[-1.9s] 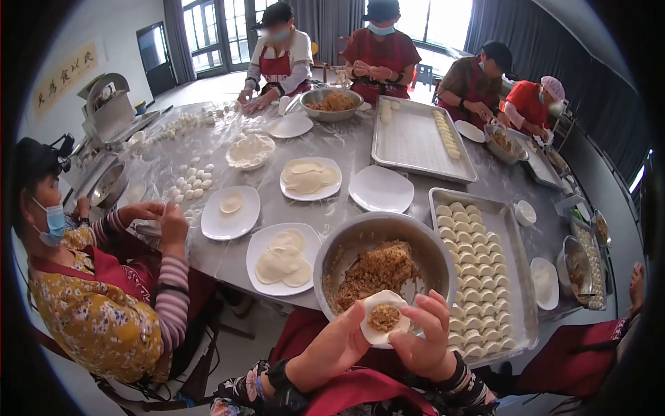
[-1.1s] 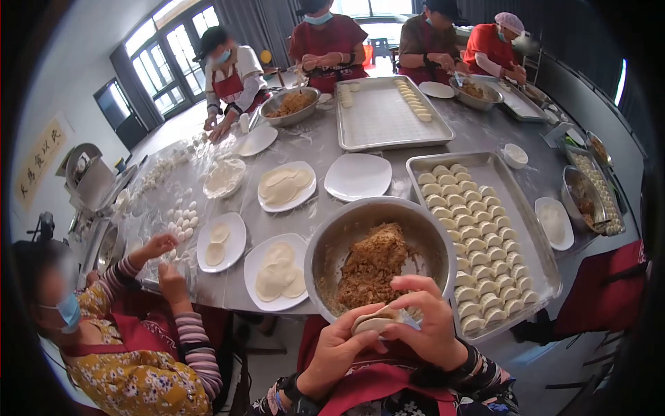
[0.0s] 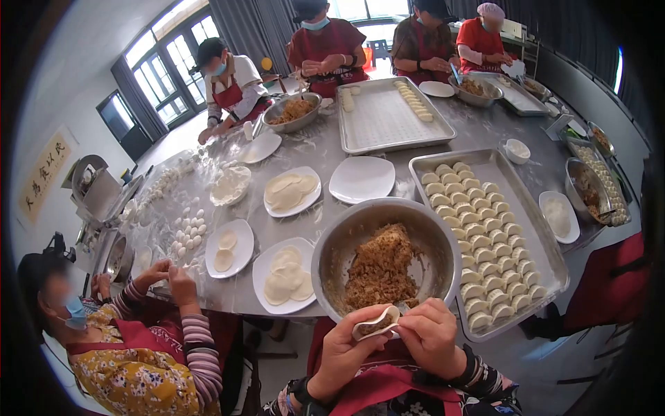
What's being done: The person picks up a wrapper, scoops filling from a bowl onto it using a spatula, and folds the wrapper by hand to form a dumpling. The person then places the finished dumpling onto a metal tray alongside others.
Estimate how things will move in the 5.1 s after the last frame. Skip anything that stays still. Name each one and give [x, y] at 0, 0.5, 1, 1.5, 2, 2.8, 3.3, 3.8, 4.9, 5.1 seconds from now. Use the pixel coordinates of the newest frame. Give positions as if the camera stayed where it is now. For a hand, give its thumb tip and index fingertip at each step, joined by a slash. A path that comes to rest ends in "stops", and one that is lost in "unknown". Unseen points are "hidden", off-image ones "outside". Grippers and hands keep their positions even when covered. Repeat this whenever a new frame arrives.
metal spatula: [403, 308] [401, 310] [408, 320] [407, 321] [415, 328] [416, 330] [416, 328] [415, 330] [394, 308] [392, 309]
right hand: [396, 328]/[403, 322] [394, 328]/[399, 320] [395, 330]/[398, 322] [394, 331]/[397, 323] [392, 330]/[397, 322] [390, 327]/[395, 314] [391, 329]/[397, 321] [391, 329]/[395, 320] [388, 329]/[385, 323] [384, 334]/[384, 327]

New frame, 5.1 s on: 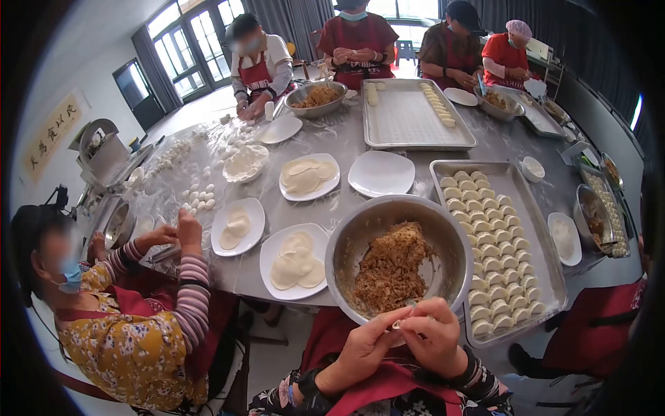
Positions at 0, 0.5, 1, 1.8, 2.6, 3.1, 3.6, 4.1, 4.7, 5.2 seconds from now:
filled dumpling: [397, 328] [403, 339] [407, 343] [403, 332] [404, 332] [405, 332] [398, 332] [399, 331] [396, 337] [402, 334]
left hand: [395, 333]/[406, 307] [397, 335]/[392, 297] [399, 336]/[406, 316] [402, 339]/[406, 310] [376, 318]/[408, 308] [381, 317]/[413, 310] [380, 315]/[408, 309] [380, 312]/[412, 311] [390, 305]/[423, 314] [393, 306]/[422, 310]
right hand: [400, 329]/[403, 321] [395, 339]/[389, 325] [400, 337]/[395, 325] [405, 333]/[404, 319] [419, 324]/[412, 309] [419, 329]/[414, 309] [405, 327]/[401, 315] [404, 329]/[398, 321] [404, 337]/[400, 332] [403, 341]/[403, 334]

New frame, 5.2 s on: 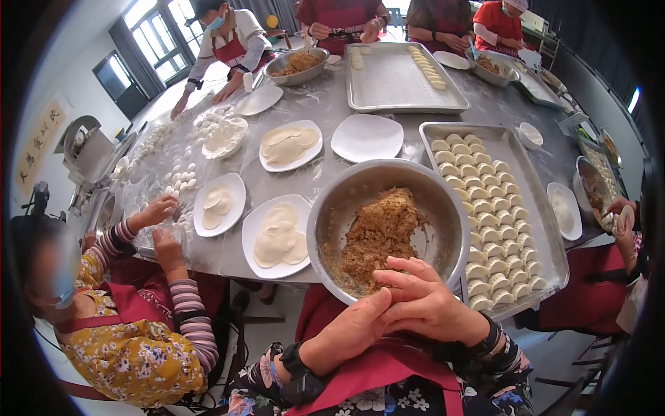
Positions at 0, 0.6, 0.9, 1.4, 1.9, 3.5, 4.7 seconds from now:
filled dumpling: [392, 318] [401, 314] [406, 312] [414, 302] [418, 307] hidden [495, 157]
metal spatula: hidden hidden [421, 284] [431, 292] [441, 300] hidden hidden
left hand: [381, 287]/[414, 289] [382, 293]/[416, 297] [382, 293]/[421, 289] [375, 283]/[416, 272] [381, 280]/[423, 270] unknown
right hand: [393, 325]/[393, 318] [401, 328]/[402, 320] [410, 318]/[406, 311] [416, 304]/[411, 290] [414, 313]/[420, 273] unknown

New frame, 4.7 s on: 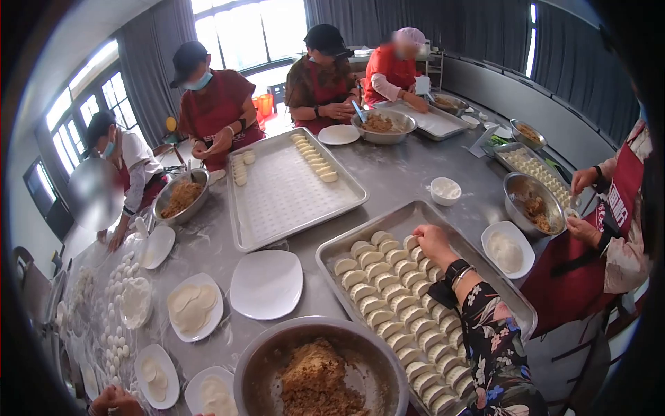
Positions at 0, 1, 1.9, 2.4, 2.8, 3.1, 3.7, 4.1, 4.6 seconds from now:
left hand: outside/[198, 415] outside/[206, 408] outside outside outside outside outside outside/[203, 414] outside
right hand: [419, 237]/[415, 234] outside outside outside outside outside outside outside outside

